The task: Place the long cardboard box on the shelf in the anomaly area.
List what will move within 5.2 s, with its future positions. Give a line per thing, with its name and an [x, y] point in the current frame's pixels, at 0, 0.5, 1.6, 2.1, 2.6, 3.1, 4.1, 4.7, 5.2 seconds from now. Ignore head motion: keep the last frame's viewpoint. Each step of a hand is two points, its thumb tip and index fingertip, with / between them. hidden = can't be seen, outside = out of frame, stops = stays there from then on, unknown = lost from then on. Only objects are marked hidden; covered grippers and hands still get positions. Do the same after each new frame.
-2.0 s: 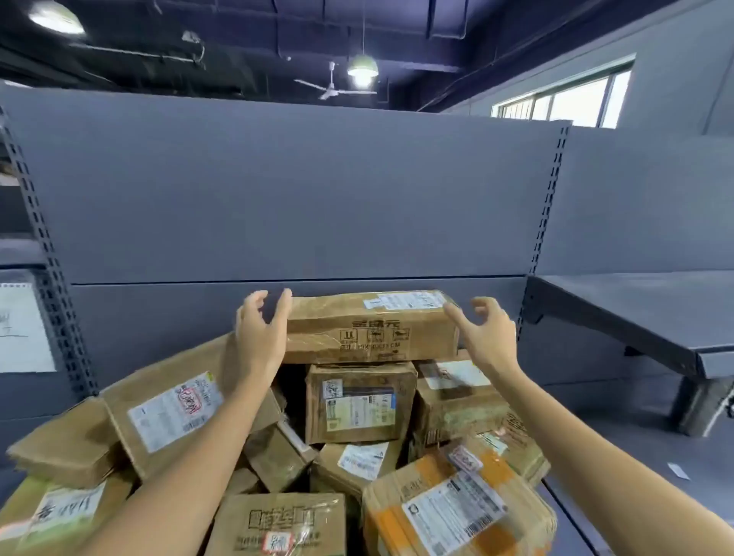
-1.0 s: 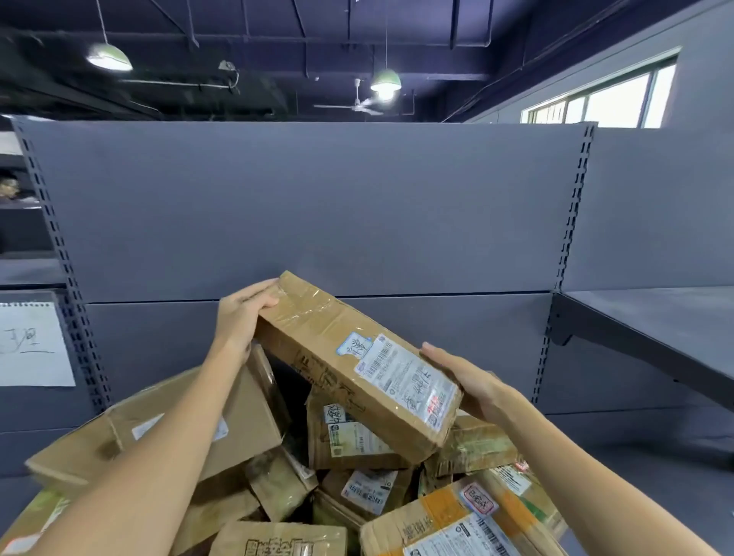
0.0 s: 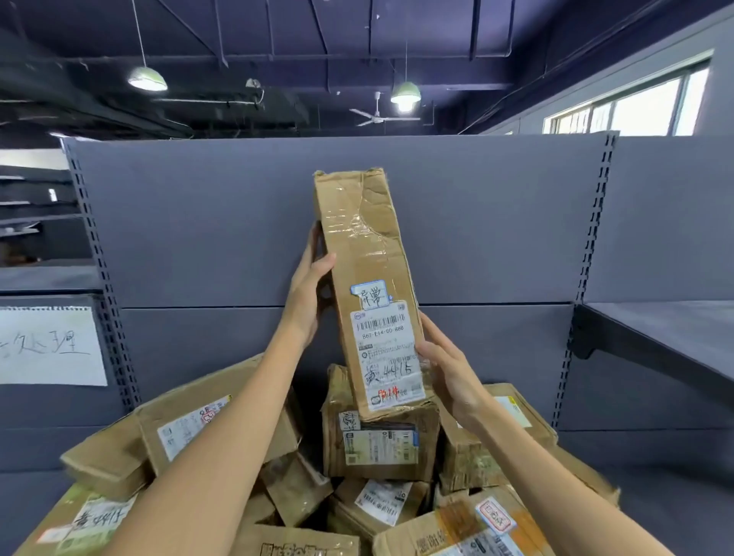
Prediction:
long cardboard box: [369, 292] [373, 280] hidden hidden hidden outside outside outside outside
left hand: [341, 253]/[324, 226] [343, 247]/[336, 215] unknown

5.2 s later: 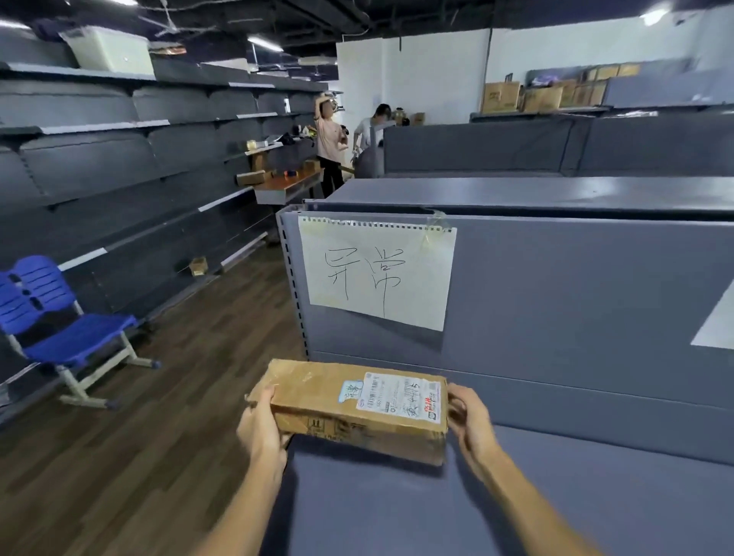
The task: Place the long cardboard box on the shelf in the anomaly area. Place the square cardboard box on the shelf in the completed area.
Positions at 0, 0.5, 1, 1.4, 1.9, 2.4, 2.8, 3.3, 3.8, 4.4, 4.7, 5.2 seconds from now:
long cardboard box: [353, 407] [375, 414] [370, 415] [360, 415] stops
left hand: [275, 386]/[275, 395] [313, 384]/[301, 402] [318, 380]/[294, 354] [457, 393]/[445, 345] unknown
right hand: [443, 387]/[435, 393] [447, 405]/[443, 407] [437, 390]/[461, 385] [604, 432]/[655, 390] unknown

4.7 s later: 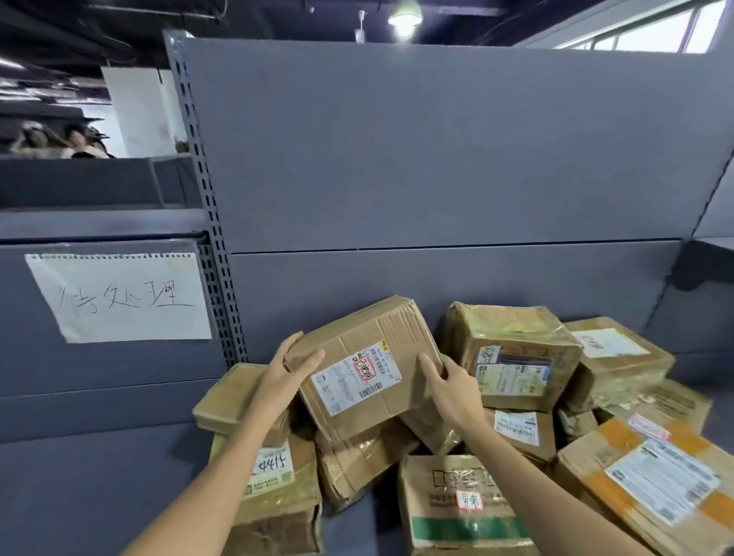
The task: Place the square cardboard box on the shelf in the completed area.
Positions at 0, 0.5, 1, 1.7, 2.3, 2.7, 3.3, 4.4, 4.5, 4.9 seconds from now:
square cardboard box with white label and red sticker: [362, 369] [370, 311] [380, 285] [362, 249] outside outside hidden outside outside outside
left hand: [327, 349]/[307, 330] [328, 347]/[309, 312] [346, 343]/[326, 311] [328, 327]/[305, 279] outside unknown
right hand: [423, 354]/[425, 357] [427, 257]/[434, 272] [428, 246]/[438, 221] [412, 196]/[420, 165] [9, 260]/[35, 216] outside unknown

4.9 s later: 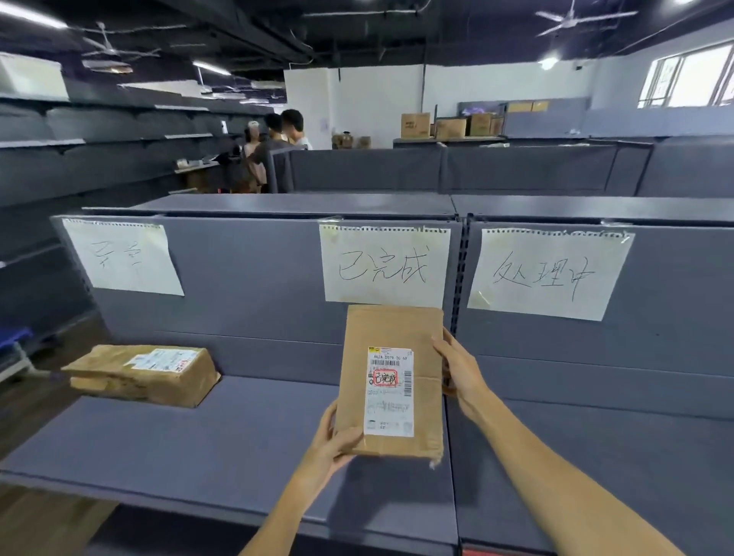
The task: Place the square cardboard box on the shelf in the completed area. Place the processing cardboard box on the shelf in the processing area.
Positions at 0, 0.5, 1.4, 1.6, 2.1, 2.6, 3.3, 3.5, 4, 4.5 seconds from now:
square cardboard box with white label and red sticker: [391, 382] [386, 393] [401, 407] [402, 410] [411, 424] hidden hidden hidden hidden hidden
left hand: [370, 435]/[351, 405] [369, 416]/[373, 417] [376, 414]/[379, 413] [384, 416]/[359, 393] [501, 369]/[484, 322] outside outside outside outside outside
right hand: [428, 337]/[433, 324] [427, 381]/[427, 370] [435, 393]/[437, 390] [437, 393]/[460, 385] [637, 403]/[698, 373] unknown

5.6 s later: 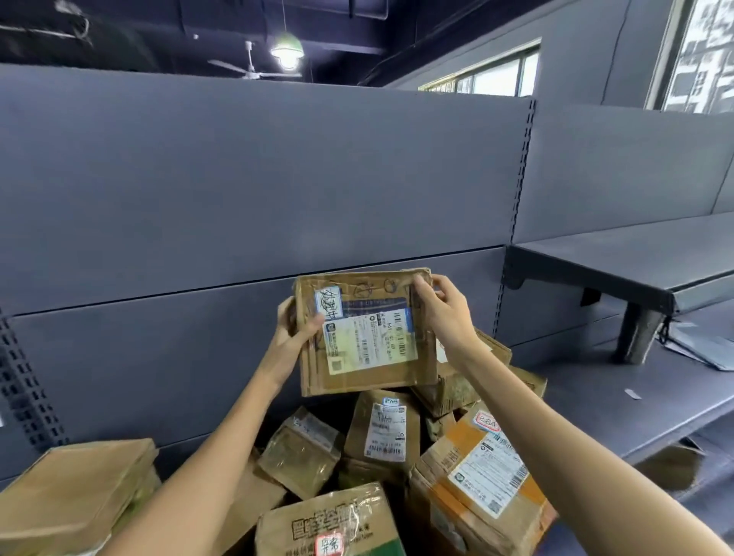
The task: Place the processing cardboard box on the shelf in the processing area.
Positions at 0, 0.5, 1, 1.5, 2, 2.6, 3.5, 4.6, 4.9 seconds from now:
cardboard box with yellow-green label and blue sticker: [366, 331] [355, 351] [369, 354] [346, 317] [377, 330] [350, 304] outside hidden hidden
left hand: [323, 320]/[309, 299] [329, 309]/[321, 306] [311, 300]/[315, 289] [287, 309]/[295, 304] [301, 312]/[323, 318] [313, 293]/[314, 288] outside unknown
right hand: [415, 277]/[412, 283] [405, 317]/[416, 298] [414, 316]/[411, 308] [416, 308]/[406, 300] [423, 299]/[424, 298] [392, 301]/[384, 286] outside unknown

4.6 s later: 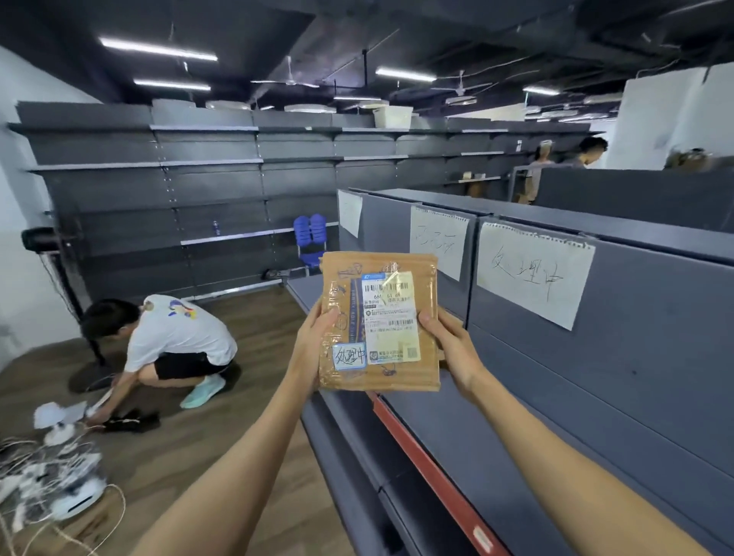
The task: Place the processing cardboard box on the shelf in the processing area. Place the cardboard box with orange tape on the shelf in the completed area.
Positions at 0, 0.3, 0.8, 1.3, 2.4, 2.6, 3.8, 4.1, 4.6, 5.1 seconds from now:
cardboard box with yellow-green label and blue sticker: [378, 322] [393, 296] [441, 303] [457, 331] [446, 353] [446, 353] hidden hidden hidden hidden
left hand: [341, 314]/[344, 301] [367, 286]/[368, 277] [431, 276]/[440, 266] [456, 295]/[464, 291] [466, 322]/[476, 309] [497, 331]/[519, 319] unknown
right hand: [416, 311]/[415, 301] [423, 295]/[425, 291] [470, 313]/[476, 317] [483, 326]/[491, 348] [505, 351]/[544, 371] [557, 377]/[626, 391] unknown

